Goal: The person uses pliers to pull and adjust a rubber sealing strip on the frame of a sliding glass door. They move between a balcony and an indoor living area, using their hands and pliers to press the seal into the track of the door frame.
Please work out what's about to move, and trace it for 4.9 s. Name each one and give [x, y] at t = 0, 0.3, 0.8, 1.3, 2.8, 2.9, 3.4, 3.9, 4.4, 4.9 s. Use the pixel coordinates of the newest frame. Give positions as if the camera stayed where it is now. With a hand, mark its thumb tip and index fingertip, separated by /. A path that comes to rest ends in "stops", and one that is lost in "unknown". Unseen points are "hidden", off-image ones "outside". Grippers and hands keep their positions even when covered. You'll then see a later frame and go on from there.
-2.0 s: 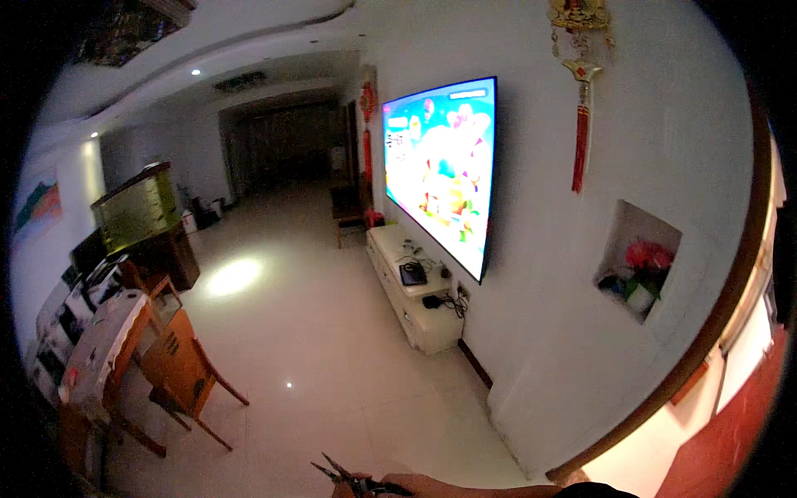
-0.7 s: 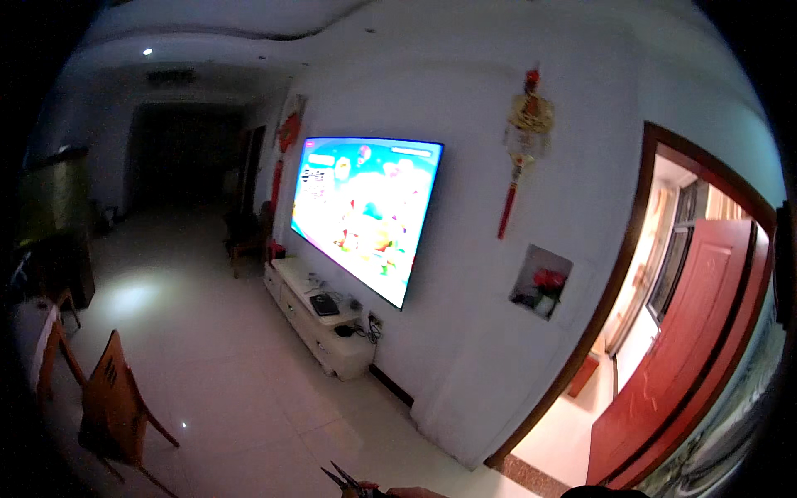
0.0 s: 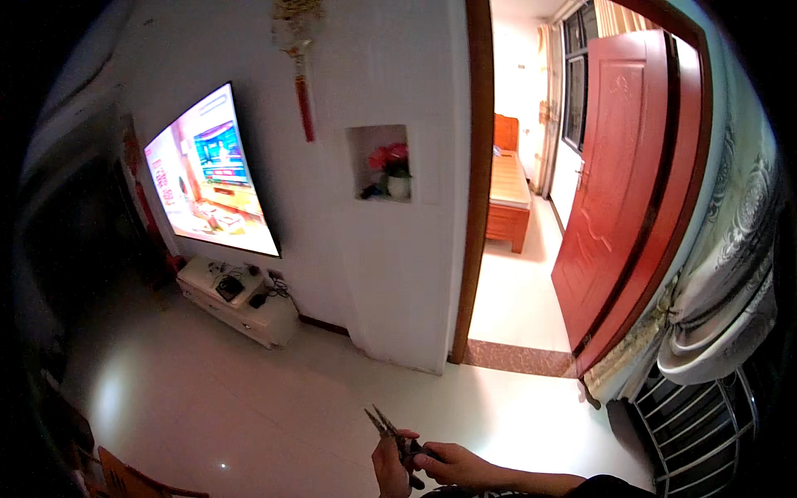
needle-nose pliers with black and grey handles: [398, 439] [492, 407] [547, 351] [559, 257] [534, 168] [534, 166] [542, 152] [554, 153] [563, 148] [572, 144]
left hand: [382, 432]/[409, 437] [486, 398]/[504, 408] [544, 343]/[553, 356] [554, 249]/[559, 263] [533, 163]/[536, 170] [533, 161]/[536, 168] [544, 150]/[543, 150] [554, 151]/[555, 153] [562, 146]/[564, 148] [568, 142]/[569, 141]
right hand: [414, 457]/[419, 469] [504, 429]/[501, 442] [556, 366]/[551, 382] [570, 259]/[565, 275] [533, 169]/[532, 175] [533, 167]/[532, 172] [541, 155]/[540, 155] [553, 154]/[552, 155] [560, 149]/[560, 150] [570, 143]/[569, 144]

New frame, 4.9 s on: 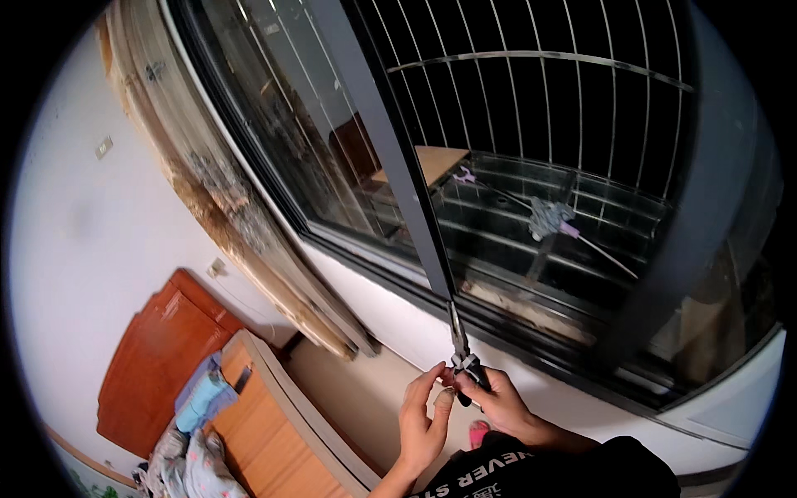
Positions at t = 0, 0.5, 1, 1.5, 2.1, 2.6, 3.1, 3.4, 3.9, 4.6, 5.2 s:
needle-nose pliers with black and grey handles: [463, 359] [495, 280] [495, 277] [492, 268] [547, 294] [589, 328] [648, 288] [666, 258] [685, 241] [685, 240] [681, 234]
left hand: [453, 392]/[443, 367] [446, 269]/[450, 247] [439, 268]/[440, 258] [447, 310]/[452, 298] [520, 290]/[532, 287] [588, 299]/[580, 310] [637, 262]/[625, 274] [653, 228]/[638, 252] [666, 215]/[660, 243] [662, 205]/[658, 253] [660, 202]/[670, 252]
right hand: [462, 379]/[452, 381] [482, 291]/[475, 287] [480, 285]/[475, 273] [478, 280]/[475, 270] [522, 300]/[530, 292] [566, 320]/[569, 320] [623, 296]/[606, 304] [646, 262]/[631, 273] [665, 245]/[659, 250] [663, 250]/[650, 270] [651, 242]/[650, 264]

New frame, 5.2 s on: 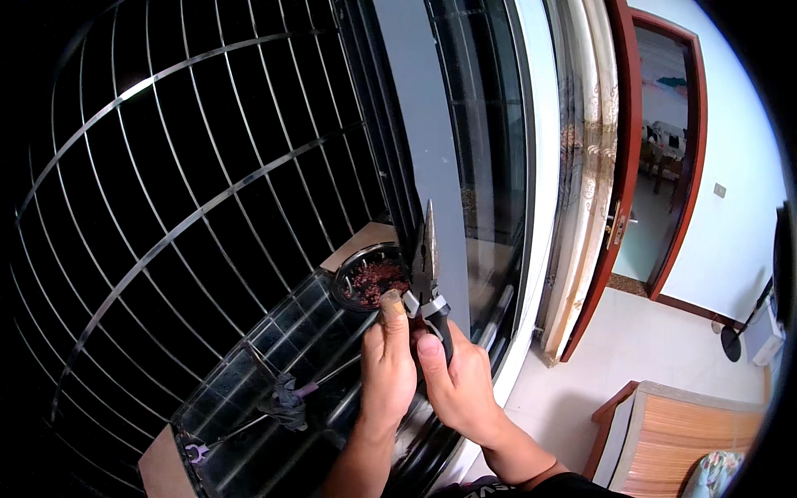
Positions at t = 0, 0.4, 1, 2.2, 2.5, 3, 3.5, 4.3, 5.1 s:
needle-nose pliers with black and grey handles: [425, 294] [430, 294] [429, 295] [431, 365] [438, 335] [433, 297] [437, 300] [443, 335] [434, 393]
left hand: [389, 301]/[428, 312] [423, 303]/[411, 321] [383, 306]/[398, 305] [414, 367]/[411, 368] [418, 339]/[413, 339] [412, 294]/[413, 301] [419, 295]/[416, 313] [420, 331]/[420, 348] [421, 388]/[416, 391]
right hand: [425, 333]/[426, 338] [435, 328]/[418, 351] [427, 326]/[400, 347] [421, 416]/[411, 404] [427, 393]/[417, 380] [420, 366]/[405, 333] [421, 333]/[409, 344] [442, 403]/[429, 372] [430, 442]/[410, 418]

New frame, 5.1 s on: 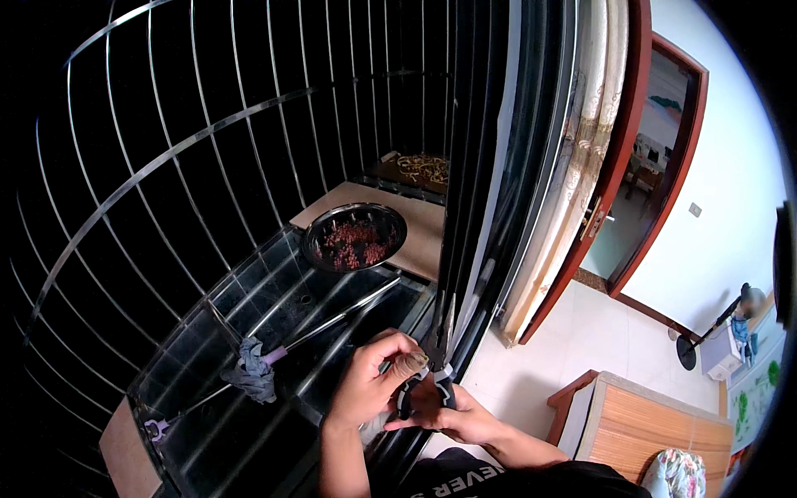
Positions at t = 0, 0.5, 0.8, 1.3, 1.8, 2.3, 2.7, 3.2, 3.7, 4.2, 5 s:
needle-nose pliers with black and grey handles: [433, 364] [451, 320] [454, 298] [462, 293] [468, 300] [396, 385] [422, 388] [440, 356] [442, 342] [448, 339] [412, 416]
left hand: [423, 357]/[416, 360] [436, 308]/[426, 316] [442, 285]/[429, 296] [442, 278]/[434, 299] [449, 281]/[439, 309] [397, 380]/[399, 374] [422, 375]/[418, 384] [437, 344]/[434, 346] [441, 330]/[433, 337] [442, 323]/[431, 339] [414, 403]/[402, 400]
right hand: [427, 417]/[403, 390] [431, 376]/[411, 344] [429, 353]/[420, 343] [445, 328]/[427, 334] [447, 331]/[434, 335] [390, 435]/[354, 412] [404, 427]/[383, 409] [419, 401]/[407, 380] [420, 362]/[404, 362] [429, 356]/[419, 371] [391, 444]/[370, 425]

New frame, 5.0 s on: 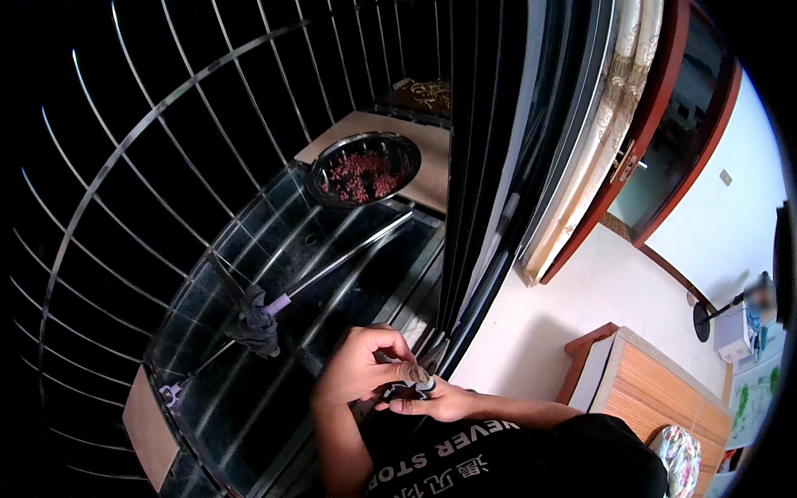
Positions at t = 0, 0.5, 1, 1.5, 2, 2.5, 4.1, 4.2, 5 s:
needle-nose pliers with black and grey handles: [418, 377] [455, 337] [464, 308] [473, 294] [482, 287] [483, 355] [469, 290] [475, 281] [492, 102]
left hand: [421, 363]/[407, 360] [449, 321]/[441, 324] [455, 292]/[448, 303] [464, 278]/[441, 299] [480, 268]/[458, 293] [508, 353]/[472, 359] [485, 292]/[464, 285] [489, 281]/[467, 275] [501, 84]/[451, 95]
right hand: [395, 406]/[374, 385] [429, 376]/[414, 349] [429, 335]/[419, 321] [448, 308]/[433, 316] [458, 306]/[442, 313] [463, 402]/[440, 385] [448, 345]/[435, 318] [449, 334]/[438, 307] [443, 181]/[433, 166]

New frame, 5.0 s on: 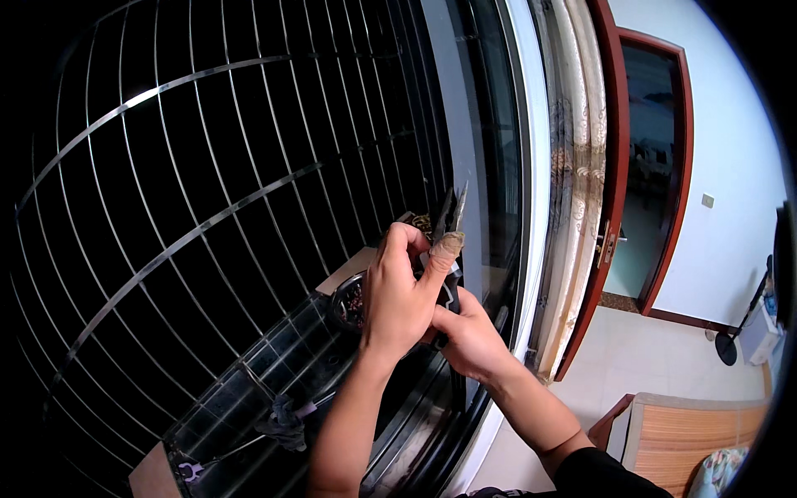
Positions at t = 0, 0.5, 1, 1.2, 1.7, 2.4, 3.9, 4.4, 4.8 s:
needle-nose pliers with black and grey handles: [445, 254] [450, 241] [453, 241] [454, 244] [456, 245] [460, 270] [474, 318] [491, 369] [490, 415]
left hand: [447, 242]/[421, 252] [454, 228]/[429, 243] [457, 228]/[439, 236] [415, 257]/[427, 243] [469, 320]/[463, 298] [475, 322]/[470, 314] [444, 309]/[466, 316] [475, 351]/[446, 320] [423, 356]/[425, 347]
right hand: [419, 310]/[413, 301] [432, 292]/[420, 291] [434, 281]/[428, 291] [432, 276]/[425, 288] [438, 277]/[427, 290] [452, 333]/[408, 304] [463, 376]/[457, 351] [486, 422]/[459, 395] [493, 448]/[466, 429]

